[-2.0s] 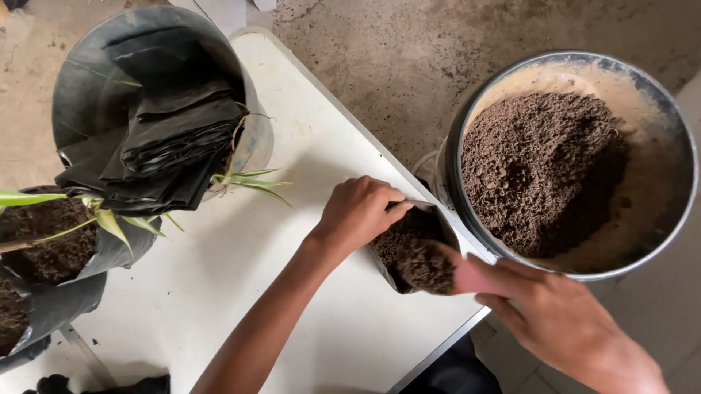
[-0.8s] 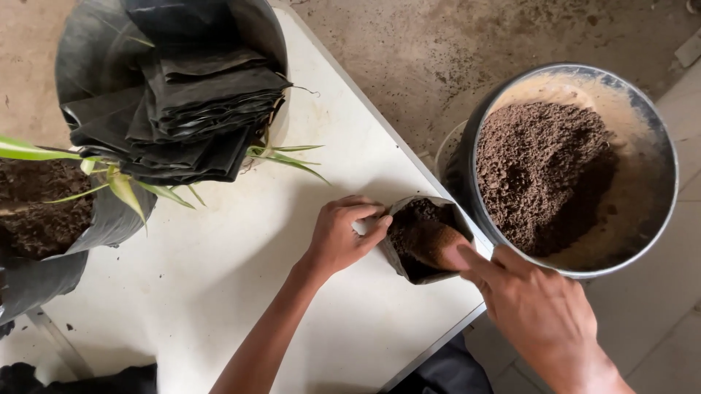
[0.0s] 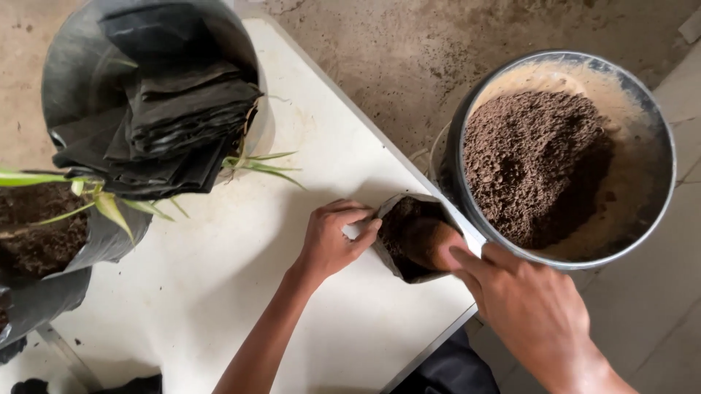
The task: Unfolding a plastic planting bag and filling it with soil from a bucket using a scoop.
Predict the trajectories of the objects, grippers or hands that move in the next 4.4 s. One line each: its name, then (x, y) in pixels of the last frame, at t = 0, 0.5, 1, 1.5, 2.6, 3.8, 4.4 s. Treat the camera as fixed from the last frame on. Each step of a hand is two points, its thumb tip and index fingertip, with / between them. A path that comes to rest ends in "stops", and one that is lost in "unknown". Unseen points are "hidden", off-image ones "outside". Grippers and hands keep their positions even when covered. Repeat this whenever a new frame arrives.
pink plastic scoop: (442, 246) (446, 239) (438, 238) (603, 119) (508, 193) (537, 154) (538, 154)
left hand: (377, 221)/(377, 216) (375, 244)/(379, 219) (388, 176)/(404, 163) (475, 125)/(462, 84) (458, 114)/(449, 111) (465, 118)/(449, 108) (464, 121)/(447, 109)
right hand: (458, 273)/(456, 252) (482, 264)/(459, 251) (473, 263)/(454, 243) (631, 164)/(622, 117) (553, 199)/(549, 218) (565, 166)/(567, 177) (547, 171)/(553, 160)

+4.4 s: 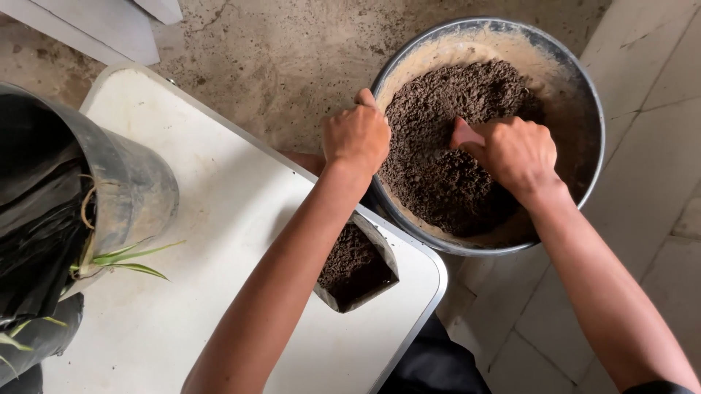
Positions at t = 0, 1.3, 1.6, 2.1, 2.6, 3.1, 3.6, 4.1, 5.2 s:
pink plastic scoop: (464, 135) (478, 115) (472, 114) (430, 196) (382, 277) (381, 258) (392, 260) (367, 256) (378, 255)
left hand: (379, 120)/(360, 111) (404, 142)/(369, 116) (367, 157)/(328, 134) (320, 251)/(325, 239) (297, 267)/(333, 224) (356, 324)/(297, 248) (366, 317)/(303, 255) (335, 304)/(311, 250) (356, 302)/(304, 251)
right hand: (476, 152)/(481, 138) (484, 135)/(490, 118) (478, 138)/(485, 121) (449, 223)/(454, 182) (419, 288)/(415, 266) (414, 285)/(399, 250) (433, 290)/(407, 254) (416, 236)/(384, 246) (434, 231)/(406, 234)

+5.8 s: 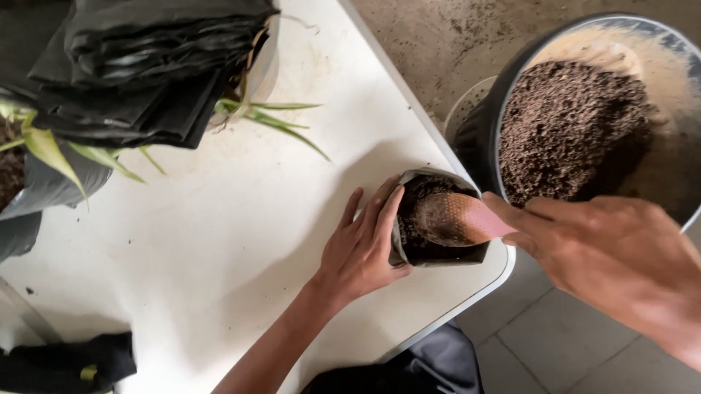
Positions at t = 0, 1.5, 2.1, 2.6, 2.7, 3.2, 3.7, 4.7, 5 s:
pink plastic scoop: (473, 220) (462, 231) (594, 111) (544, 133) (545, 128) (564, 112) (554, 105) (572, 106) (570, 126)
right hand: (513, 241)/(492, 190) (509, 269)/(466, 216) (625, 141)/(614, 125) (555, 148)/(560, 149) (565, 137)/(556, 129) (566, 111)/(570, 134) (569, 117)/(575, 129) (605, 117)/(588, 116) (592, 129)/(583, 130)

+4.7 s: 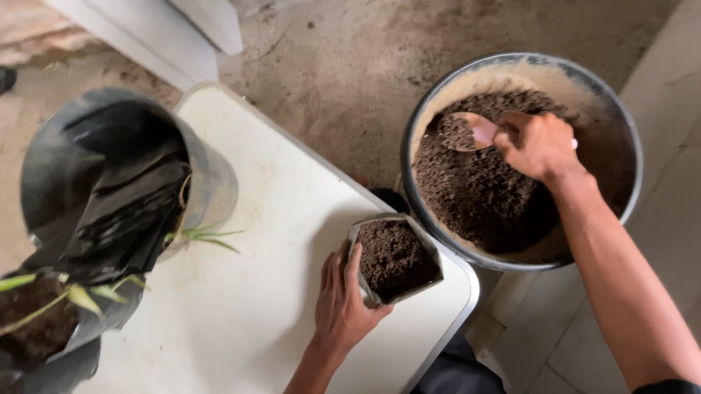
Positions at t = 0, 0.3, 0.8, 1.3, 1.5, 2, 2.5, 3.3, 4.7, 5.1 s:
pink plastic scoop: (480, 131) (466, 154) (418, 237) (416, 264) (400, 265) (402, 255) (383, 262) (402, 262) (410, 274) (389, 274)
open black plastic planting bag: (394, 258) (399, 258) (395, 258) (387, 256) (386, 256) (384, 255) (373, 260) (382, 268) (382, 283) (384, 274)
left hand: (393, 305)/(357, 243) (395, 304)/(357, 243) (392, 296)/(351, 245) (389, 292)/(343, 242) (396, 301)/(336, 243) (338, 244)/(339, 252) (325, 264)/(330, 264) (352, 233)/(365, 228) (356, 237)/(381, 239) (338, 263)/(353, 241)
right hand: (506, 133)/(500, 133) (477, 153)/(482, 152) (460, 238)/(430, 221) (443, 295)/(422, 265) (453, 284)/(399, 263) (445, 281)/(412, 257) (430, 281)/(389, 259) (436, 284)/(410, 258) (434, 310)/(419, 278) (415, 300)/(392, 270)

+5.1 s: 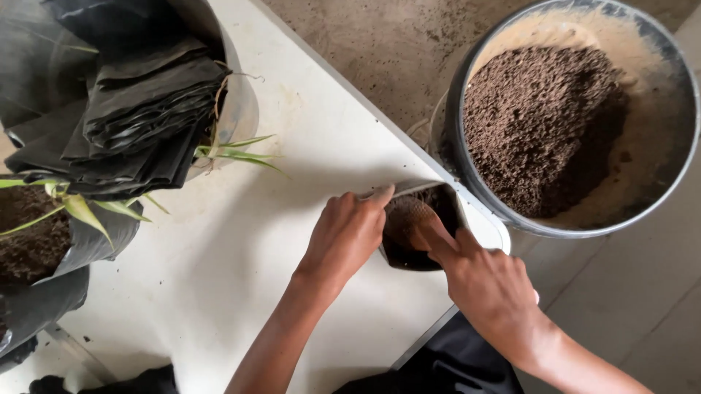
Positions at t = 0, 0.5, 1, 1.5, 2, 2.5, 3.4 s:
pink plastic scoop: (424, 228) (435, 224) (437, 227) (445, 230) (434, 230) (441, 226) (548, 174)
left hand: (368, 212)/(387, 190) (401, 177)/(402, 190) (379, 204)/(375, 217) (417, 188)/(404, 206) (390, 189)/(379, 205) (404, 174)/(400, 191) (436, 175)/(443, 163)
right hand: (450, 256)/(427, 223) (462, 254)/(433, 215) (463, 256)/(440, 221) (469, 264)/(452, 228) (478, 262)/(443, 227) (479, 259)/(447, 225) (575, 216)/(543, 180)

